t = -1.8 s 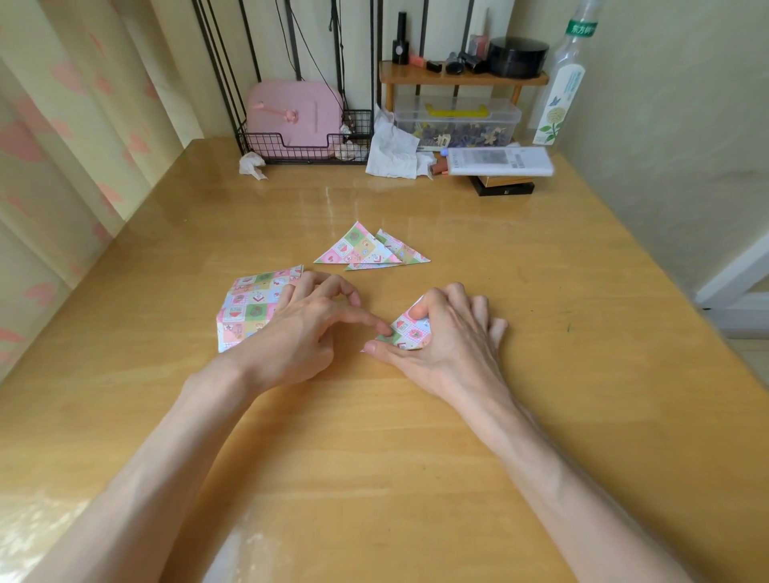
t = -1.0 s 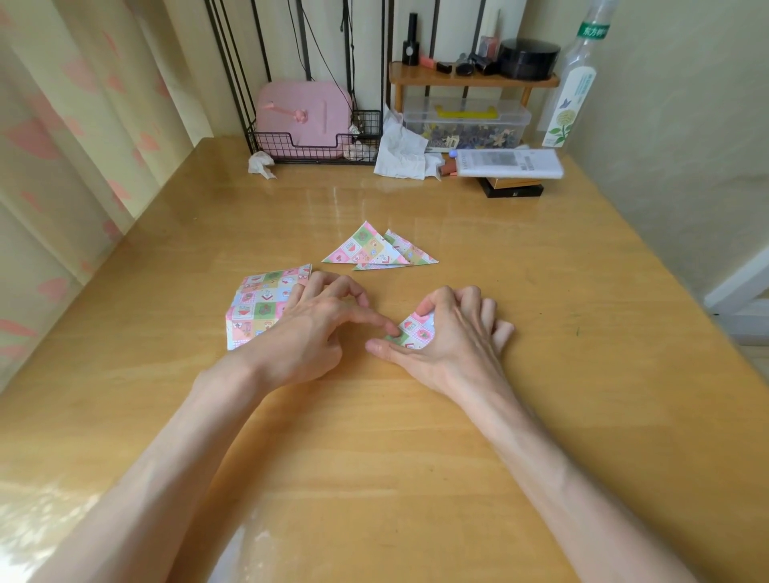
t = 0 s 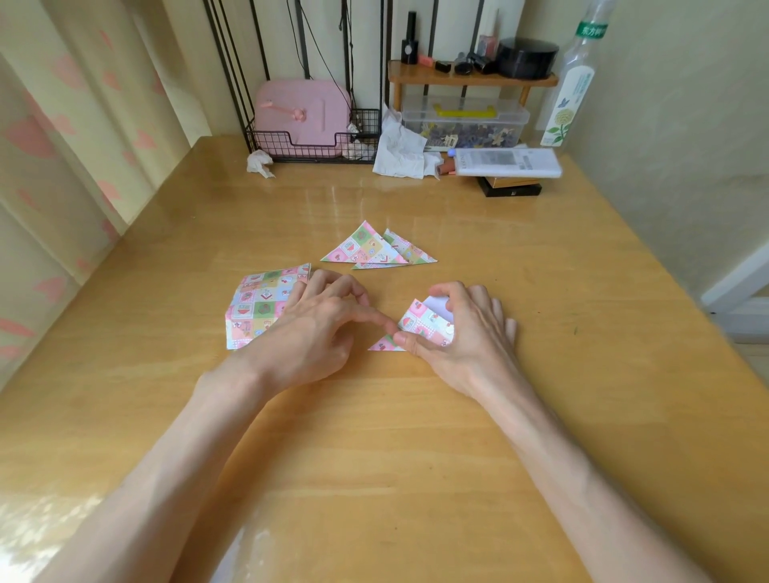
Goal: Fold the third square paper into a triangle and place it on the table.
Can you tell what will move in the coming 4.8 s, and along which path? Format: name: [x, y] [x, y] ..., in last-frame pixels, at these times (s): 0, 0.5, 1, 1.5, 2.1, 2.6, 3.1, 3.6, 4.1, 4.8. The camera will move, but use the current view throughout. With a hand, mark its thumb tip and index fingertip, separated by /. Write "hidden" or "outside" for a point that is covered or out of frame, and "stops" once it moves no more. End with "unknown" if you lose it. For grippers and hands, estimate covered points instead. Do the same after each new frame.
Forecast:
left hand: [332, 333]/[399, 325] [399, 334]/[396, 328] [394, 331]/[416, 314] [394, 332]/[416, 314] [394, 332]/[416, 314] [394, 332]/[416, 314] [397, 333]/[413, 321] [399, 324]/[409, 322] [411, 347]/[411, 346] [403, 351]/[403, 346]
right hand: [394, 334]/[431, 289] [400, 334]/[433, 287] [409, 332]/[444, 289] [422, 336]/[464, 283] [432, 338]/[481, 279] [445, 338]/[492, 272] [466, 308]/[467, 288] [446, 315]/[440, 313] [435, 364]/[429, 355] [428, 372]/[424, 366]

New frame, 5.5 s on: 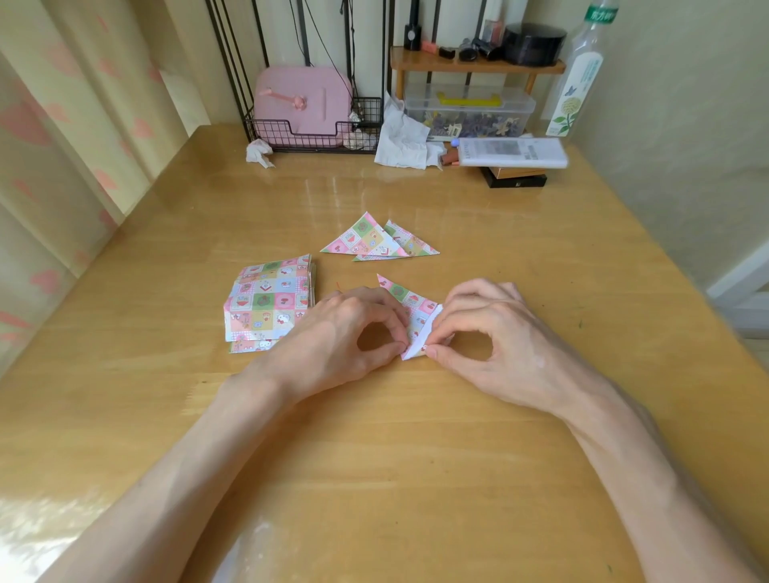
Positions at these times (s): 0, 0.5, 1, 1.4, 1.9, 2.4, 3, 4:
left hand: [403, 347]/[403, 345] [403, 347]/[403, 345] [402, 347]/[404, 345] [405, 347]/[405, 348] [421, 355]/[405, 345] [419, 349]/[407, 347] [404, 335]/[410, 331] [426, 351]/[414, 333]
right hand: [429, 351]/[431, 353] [427, 343]/[427, 346] [430, 346]/[430, 349] [425, 346]/[424, 347] [423, 344]/[426, 342] [422, 341]/[425, 340] [420, 339]/[422, 337] [421, 339]/[421, 316]

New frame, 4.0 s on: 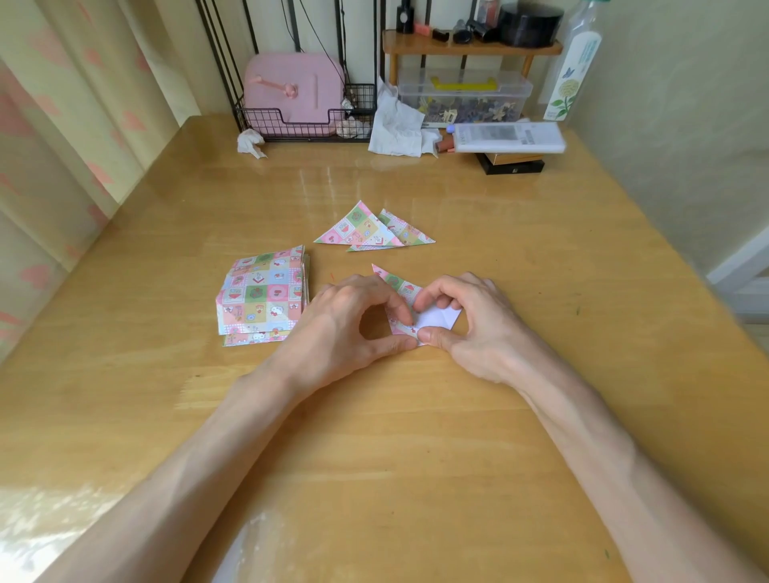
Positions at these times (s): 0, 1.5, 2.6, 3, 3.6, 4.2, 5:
pink patterned origami paper: [417, 313] [419, 312] [420, 313] [422, 311] [424, 324] [418, 332] [407, 303]
left hand: [421, 340]/[409, 323] [353, 322]/[410, 329] [418, 343]/[407, 334] [423, 334]/[408, 330] [403, 346]/[412, 305] [408, 336]/[414, 285] [375, 313]/[402, 280]
right hand: [416, 329]/[416, 306] [395, 342]/[410, 310] [428, 336]/[415, 309] [453, 294]/[448, 278] [443, 324]/[423, 297] [423, 312]/[425, 308] [428, 339]/[429, 342]

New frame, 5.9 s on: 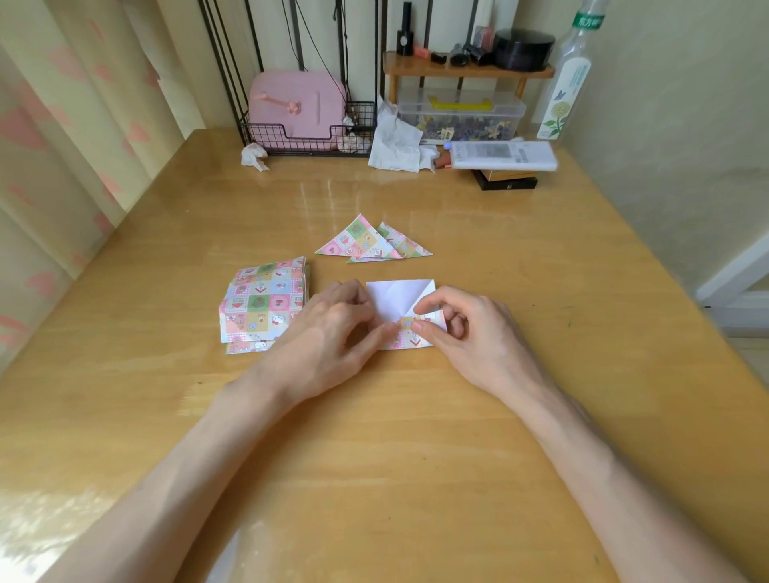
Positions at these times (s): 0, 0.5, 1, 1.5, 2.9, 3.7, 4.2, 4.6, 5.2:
left hand: [394, 325]/[370, 344] [399, 329]/[365, 346] [400, 327]/[366, 342] [399, 331]/[371, 332] [384, 340]/[397, 330] [339, 328]/[395, 329] [334, 331]/[395, 330] [363, 335]/[398, 333] [399, 340]/[396, 337]
right hand: [415, 322]/[421, 317] [417, 322]/[411, 326] [419, 319]/[411, 322] [416, 319]/[412, 323] [389, 343]/[410, 321] [371, 347]/[403, 321] [365, 341]/[403, 322] [378, 342]/[405, 322] [404, 334]/[414, 304]

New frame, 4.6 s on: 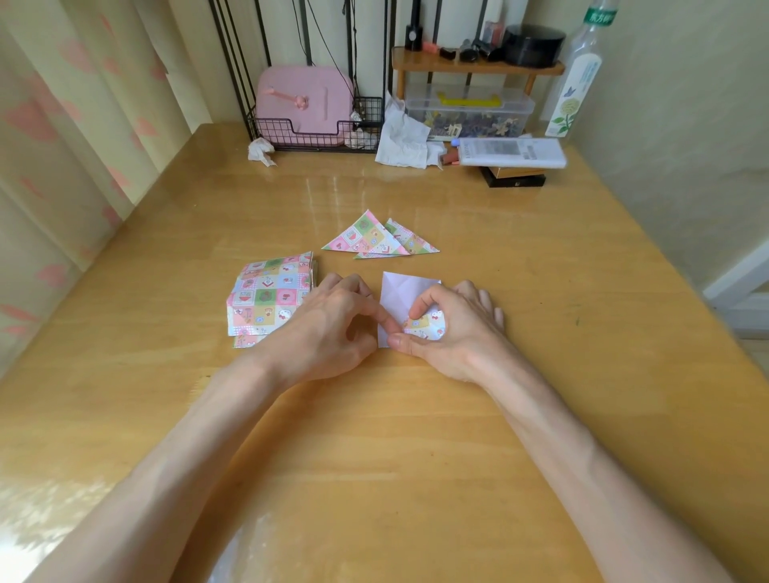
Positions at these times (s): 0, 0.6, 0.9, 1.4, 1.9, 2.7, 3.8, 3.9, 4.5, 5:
left hand: [370, 331]/[405, 329] [406, 337]/[403, 333] [404, 335]/[402, 331] [404, 334]/[414, 324] [422, 334]/[409, 324] [422, 332]/[408, 325] [391, 338]/[402, 323] stops
right hand: [385, 338]/[412, 318] [411, 330]/[421, 301] [414, 331]/[420, 299] [422, 326]/[437, 288] [427, 322]/[443, 275] [435, 321]/[443, 274] [388, 339]/[441, 266] [387, 339]/[442, 265] [396, 330]/[444, 263] [415, 322]/[453, 260]

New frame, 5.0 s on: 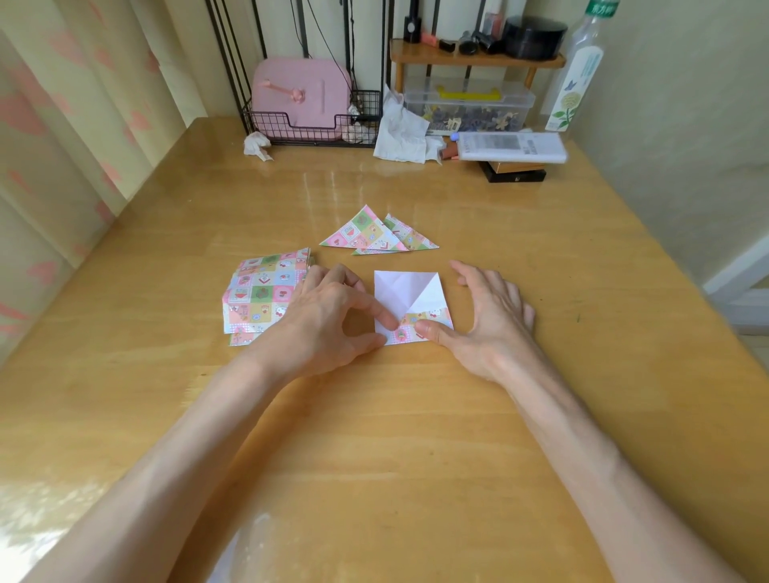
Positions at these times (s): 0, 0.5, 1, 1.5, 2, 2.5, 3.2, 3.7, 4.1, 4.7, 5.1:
pink patterned origami paper: [411, 308] [410, 308] [418, 316] [411, 308] [393, 323] [400, 323] [397, 327] [396, 330] [399, 330] [402, 331] [408, 333]
left hand: [385, 336]/[400, 320] [386, 336]/[399, 321] [377, 320]/[407, 312] [398, 327]/[413, 307] [333, 322]/[389, 317] [411, 326]/[411, 287] [398, 323]/[385, 286] [392, 315]/[391, 309] [412, 328]/[397, 316] [410, 334]/[403, 318] [409, 332]/[422, 325]
right hand: [414, 318]/[453, 255] [434, 314]/[445, 264] [429, 300]/[439, 306] [416, 313]/[418, 288] [433, 333]/[431, 330] [422, 325]/[421, 331] [417, 327]/[407, 317] [416, 326]/[409, 322] [417, 324]/[412, 324] [421, 325]/[412, 312] [429, 325]/[417, 308]

